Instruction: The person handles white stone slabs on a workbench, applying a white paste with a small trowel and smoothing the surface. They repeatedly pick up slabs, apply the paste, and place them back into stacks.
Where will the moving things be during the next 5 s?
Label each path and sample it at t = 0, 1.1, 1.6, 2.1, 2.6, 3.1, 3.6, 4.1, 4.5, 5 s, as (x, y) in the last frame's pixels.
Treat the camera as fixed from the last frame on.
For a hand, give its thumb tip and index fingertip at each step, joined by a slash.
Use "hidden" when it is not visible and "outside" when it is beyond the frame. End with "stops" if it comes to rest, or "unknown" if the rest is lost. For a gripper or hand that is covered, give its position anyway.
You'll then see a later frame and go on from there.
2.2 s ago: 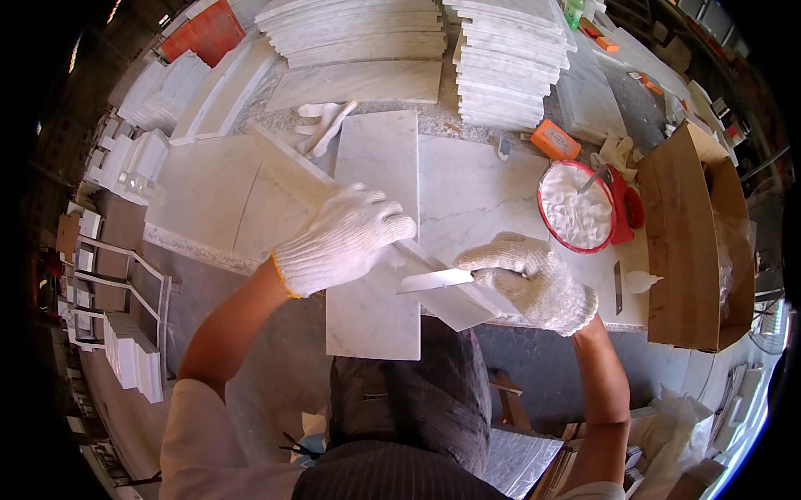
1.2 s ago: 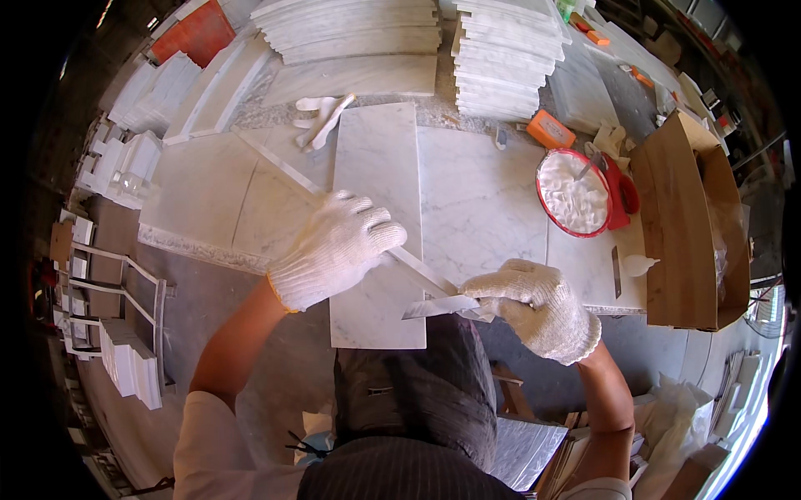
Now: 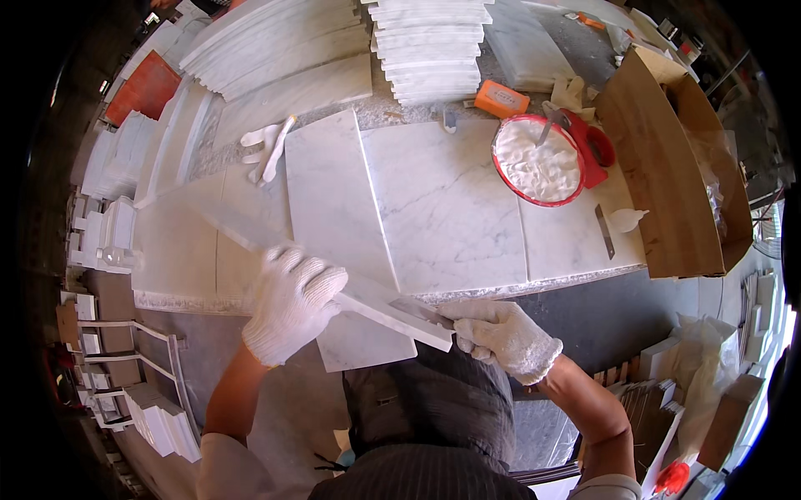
white marble slab: (313, 275) (333, 239) (337, 233) (339, 226) (338, 224) (340, 226) (340, 233) (337, 239) (318, 269) (334, 276)
thin metal scraper blade: (423, 312) (400, 281) (447, 289) (470, 294) (444, 281) (440, 281) (428, 280) (507, 310) (472, 234) (462, 245)
left hand: (339, 300)/(338, 279) (378, 259)/(368, 226) (387, 247)/(377, 220) (390, 244)/(383, 210) (387, 245)/(380, 211) (387, 244)/(384, 209) (379, 244)/(377, 215) (382, 260)/(368, 230) (361, 290)/(355, 270) (357, 312)/(371, 290)
right hand: (459, 327)/(440, 318) (455, 279)/(396, 260) (500, 272)/(459, 278) (520, 282)/(477, 276) (507, 274)/(456, 268) (505, 276)/(453, 265) (497, 283)/(451, 271) (550, 314)/(529, 304) (480, 271)/(480, 247) (470, 279)/(462, 264)

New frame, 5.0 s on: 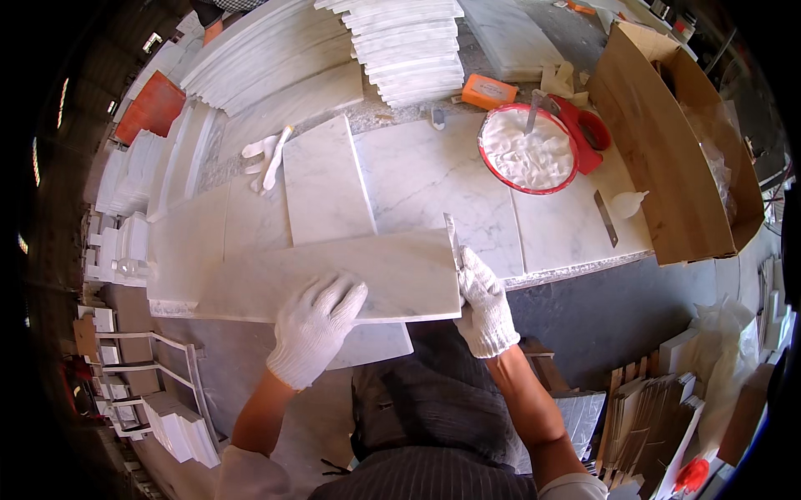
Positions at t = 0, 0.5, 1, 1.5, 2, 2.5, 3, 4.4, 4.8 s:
white marble slab: (332, 276) (335, 282) (350, 260) (355, 251) (355, 259) stops
thin metal scraper blade: (453, 240) (447, 313) (552, 266) (560, 276) (521, 285) (484, 311) (548, 173) stops
left hand: (349, 309)/(360, 287) (360, 317)/(366, 296) (398, 294)/(390, 260) (419, 270)/(397, 232) (484, 314)/(468, 287) (477, 326)/(480, 326) (438, 382)/(425, 388) (272, 339)/(254, 325) (268, 338)/(252, 324)
right hand: (461, 274)/(455, 259) (470, 324)/(458, 302) (553, 290)/(551, 282) (565, 307)/(568, 297) (535, 315)/(535, 301) (508, 327)/(508, 315) (570, 181)/(569, 171) (499, 290)/(496, 268) (451, 329)/(444, 334)

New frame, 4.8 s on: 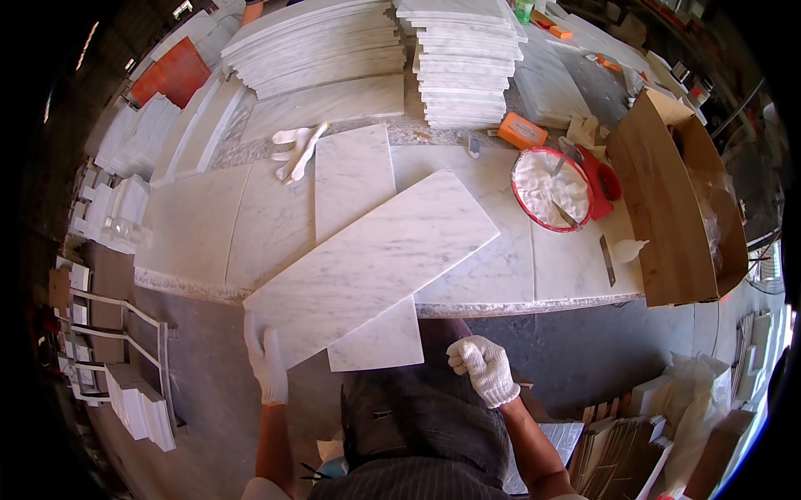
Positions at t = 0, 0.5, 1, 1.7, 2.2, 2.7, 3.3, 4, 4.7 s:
white marble slab: (372, 265) (372, 265) (368, 268) (382, 276) (363, 269) (306, 265) (190, 242) (176, 224) (240, 205)
left hand: (267, 332)/(250, 315) (268, 331)/(252, 314) (259, 316)/(268, 308) (255, 326)/(280, 324) (240, 321)/(261, 318) (208, 339)/(236, 319) (160, 331)/(175, 312) (155, 312)/(170, 294) (161, 271)/(180, 253)
right hand: (463, 344)/(452, 349) (452, 349)/(445, 346) (425, 369)/(412, 365) (405, 360)/(391, 367) (411, 305)/(387, 311) (335, 252)/(344, 238) (213, 209)/(222, 215) (239, 245)/(251, 260) (270, 224)/(282, 215)

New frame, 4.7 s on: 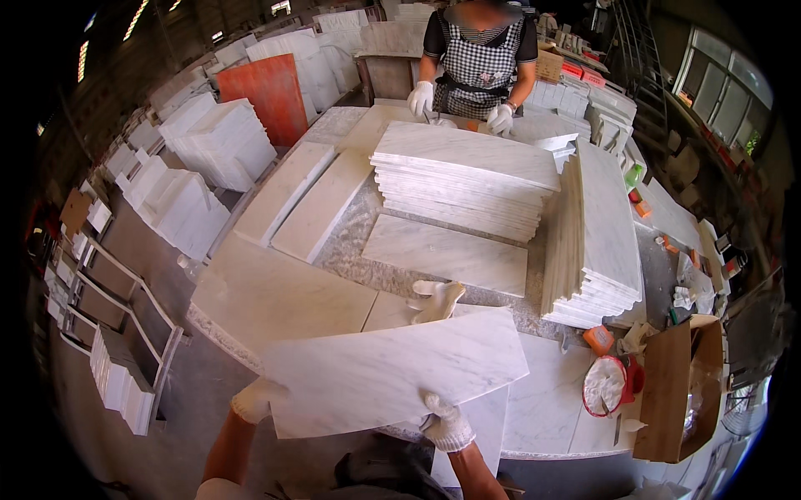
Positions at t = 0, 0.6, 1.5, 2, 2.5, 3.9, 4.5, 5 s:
white marble slab: (400, 371) (464, 405) (422, 348) (440, 265) (443, 256) (455, 255) stops
loose white work glove with yellow cuff: (437, 300) (437, 300) (437, 300) (437, 300) (437, 300) (426, 365) (399, 338) (399, 338)
left hand: (290, 394)/(302, 371) (348, 327)/(361, 324) (443, 291)/(453, 271) (411, 340)/(421, 322) (405, 328)/(415, 312) (415, 391)/(423, 385) (485, 342)/(497, 313) (407, 479)/(434, 480)
right hand: (429, 397)/(424, 377) (491, 439)/(482, 423) (454, 387)/(449, 380) (450, 288)/(442, 286) (456, 271)/(446, 270) (476, 463)/(499, 459) outside outside

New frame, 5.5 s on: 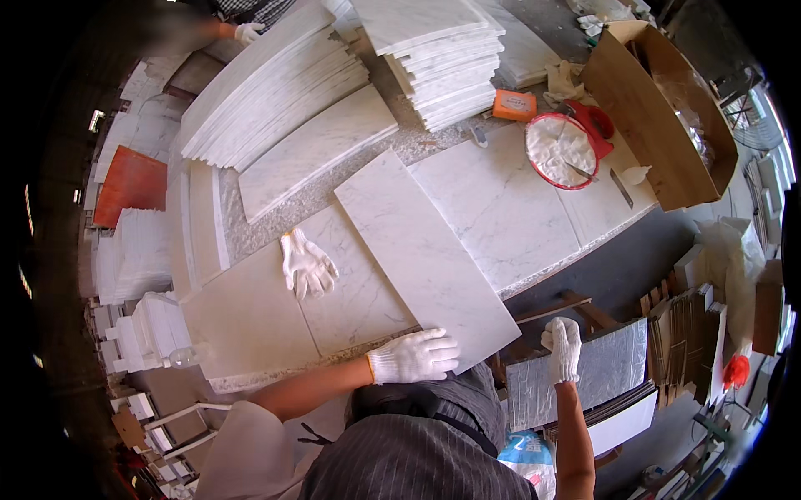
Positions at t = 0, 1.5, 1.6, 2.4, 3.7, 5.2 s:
thin metal scraper blade: (579, 171) (553, 176) (552, 176) (506, 218) (564, 271) (473, 278)
small white squeeze bottle: (636, 175) (636, 175) (636, 175) (636, 175) (636, 175) (374, 316)
left hand: (442, 374)/(451, 360) (443, 316)/(441, 309) (443, 316)/(441, 309) (444, 314)/(444, 307) (493, 292)/(493, 277) (393, 327)/(381, 311)
right hand: (559, 319)/(554, 323) (568, 187)/(568, 184) (568, 188)/(568, 185) (528, 228)/(525, 223) (566, 296)/(558, 278) (490, 297)/(482, 272)

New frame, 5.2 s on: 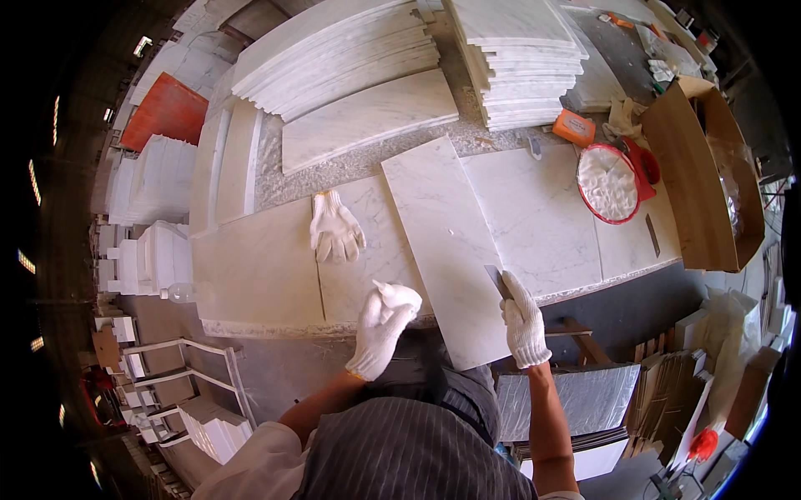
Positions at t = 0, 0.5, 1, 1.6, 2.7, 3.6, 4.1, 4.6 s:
thin metal scraper blade: (498, 282) (468, 252) (464, 245) (465, 255) (483, 263) stops
small white squeeze bottle: (397, 296) (395, 301) (390, 299) (382, 282) (411, 241) (420, 233) stops
left hand: (411, 311)/(403, 292) (412, 319)/(407, 294) (405, 317)/(401, 294) (396, 297)/(389, 275) (412, 250)/(411, 231) (413, 239)/(420, 224) stops
right hand: (509, 305)/(507, 279) (473, 265)/(465, 241) (473, 264)/(462, 239) (475, 271)/(463, 245) (488, 288)/(484, 260) (483, 284)/(484, 260) stops

